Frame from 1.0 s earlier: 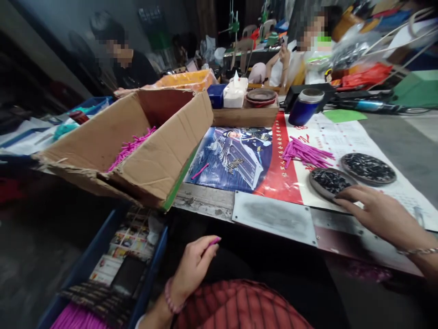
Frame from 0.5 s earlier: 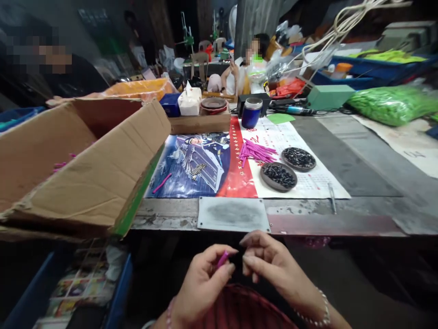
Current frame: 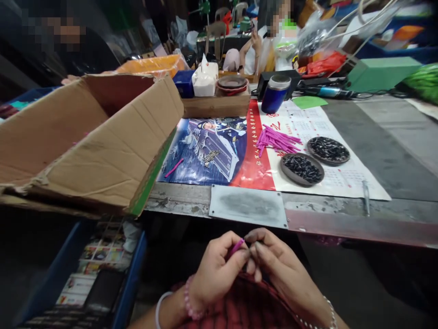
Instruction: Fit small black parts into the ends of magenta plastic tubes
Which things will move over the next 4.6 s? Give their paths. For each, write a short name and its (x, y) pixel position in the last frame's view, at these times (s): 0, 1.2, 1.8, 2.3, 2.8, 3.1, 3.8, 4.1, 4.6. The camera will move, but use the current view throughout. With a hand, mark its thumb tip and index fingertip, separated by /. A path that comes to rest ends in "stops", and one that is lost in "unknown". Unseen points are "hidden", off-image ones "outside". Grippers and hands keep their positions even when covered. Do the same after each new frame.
magenta plastic tube: (237, 247) (245, 256) (242, 260) (242, 260) (241, 258) (234, 254) (220, 246) (214, 243) (204, 243)
small black part: (248, 245) (251, 254) hidden hidden hidden hidden hidden hidden hidden
left hand: (250, 248)/(247, 258) (241, 258)/(245, 262) (235, 257)/(240, 257) (234, 259)/(238, 253) (235, 257)/(239, 253) (231, 254)/(236, 250) (213, 252)/(217, 238) (206, 246)/(216, 245) (198, 244)/(204, 247)
right hand: (255, 243)/(247, 241) (253, 249)/(252, 260) (246, 257)/(247, 268) (247, 265)/(246, 267) (244, 252)/(254, 271) (237, 246)/(249, 264) (220, 238)/(232, 255) (218, 225)/(229, 241) (214, 163)/(212, 165)

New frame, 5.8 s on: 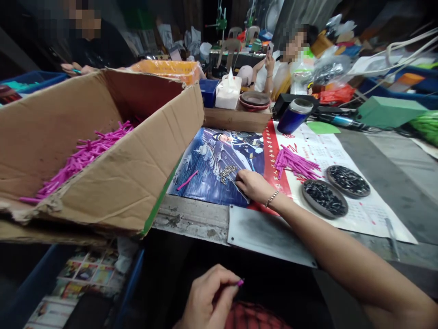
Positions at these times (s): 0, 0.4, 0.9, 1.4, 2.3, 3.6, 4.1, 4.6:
magenta plastic tube: (240, 283) (245, 287) (274, 277) (283, 273) (279, 272) (291, 281) (284, 274) (280, 276)
small metal pin: hidden hidden (280, 271) (290, 270) (281, 272) (296, 285) (287, 275) (283, 277)
left hand: (232, 284)/(240, 288) (239, 288)/(246, 291) (275, 276)/(275, 272) (293, 275)/(287, 274) (281, 279)/(280, 282) (281, 291)/(296, 295) (273, 282)/(289, 289) (272, 287)/(284, 293)
right hand: (231, 183)/(234, 181) (253, 203)/(253, 207) (287, 272)/(282, 273) (292, 276)/(291, 272) (280, 281)/(281, 276) (289, 285)/(284, 274) (287, 278)/(277, 261) (278, 278)/(272, 269)

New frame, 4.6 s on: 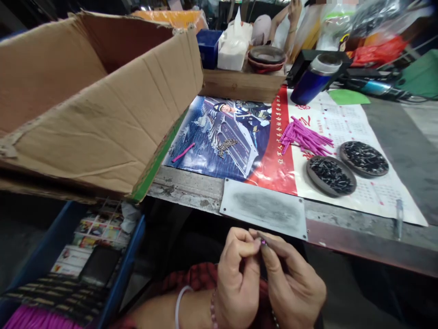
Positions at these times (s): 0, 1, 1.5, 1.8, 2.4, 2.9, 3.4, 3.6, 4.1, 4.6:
magenta plastic tube: (263, 242) (265, 249) (266, 252) (262, 250) (237, 210) (272, 209) (262, 208) (265, 218) (263, 238) (249, 239)
small metal pin: (266, 243) (268, 251) (270, 255) (266, 253) hidden hidden hidden hidden hidden hidden
left hand: (253, 251)/(263, 257) (256, 256)/(263, 266) (260, 261)/(268, 265) (255, 255)/(263, 258) (229, 212)/(239, 216) (262, 207)/(271, 213) (254, 205)/(263, 213) (250, 220)/(263, 228) (252, 241)/(262, 249) (258, 241)/(252, 233)
right hand: (261, 244)/(256, 236) (267, 245)/(256, 249) (273, 254)/(266, 258) (282, 235)/(279, 243) (326, 222)/(342, 216) (327, 220)/(323, 217) (318, 227)/(317, 223) (286, 239)/(281, 236) (264, 242)/(253, 236) (253, 244)/(248, 240)

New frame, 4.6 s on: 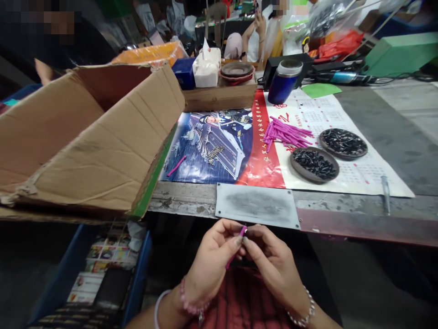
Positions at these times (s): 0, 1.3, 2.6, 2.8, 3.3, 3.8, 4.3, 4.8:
magenta plastic tube: (241, 236) (247, 236) (244, 242) (244, 243) (240, 238) (240, 244) (239, 250) (243, 251)
left hand: (247, 236)/(243, 230) (245, 242)/(245, 239) (246, 245)/(247, 250) (245, 244)/(247, 250) (237, 246)/(241, 249) (236, 249)/(242, 251) (238, 253)/(242, 246) (238, 256)/(244, 251)
right hand: (245, 240)/(240, 238) (245, 240)/(246, 247) (247, 239)/(249, 241) (249, 230)/(247, 230) (240, 239)/(239, 247) (243, 242)/(240, 246) (254, 239)/(249, 249) (247, 241)/(251, 252)

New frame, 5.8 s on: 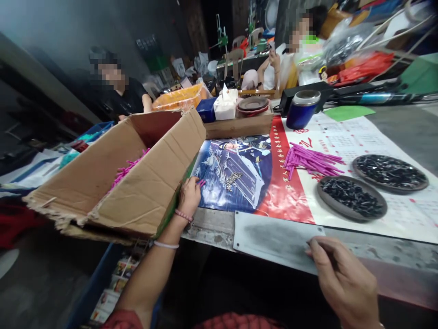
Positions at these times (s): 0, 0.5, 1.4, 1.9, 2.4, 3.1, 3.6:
magenta plastic tube: (201, 184) (199, 183) (207, 192) (209, 190) (209, 189) hidden hidden
left hand: (202, 181)/(200, 179) (203, 182)/(200, 179) (210, 191)/(207, 184) (208, 184)/(206, 181) (205, 186)/(206, 183) (287, 155)/(281, 151) (290, 155)/(284, 151)

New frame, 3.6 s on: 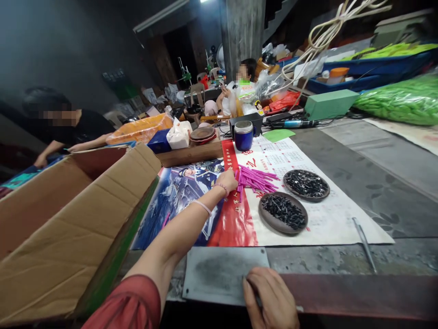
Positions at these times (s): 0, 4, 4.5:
right hand: (249, 283)/(243, 283) (295, 233)/(294, 228) (296, 232)/(296, 232)

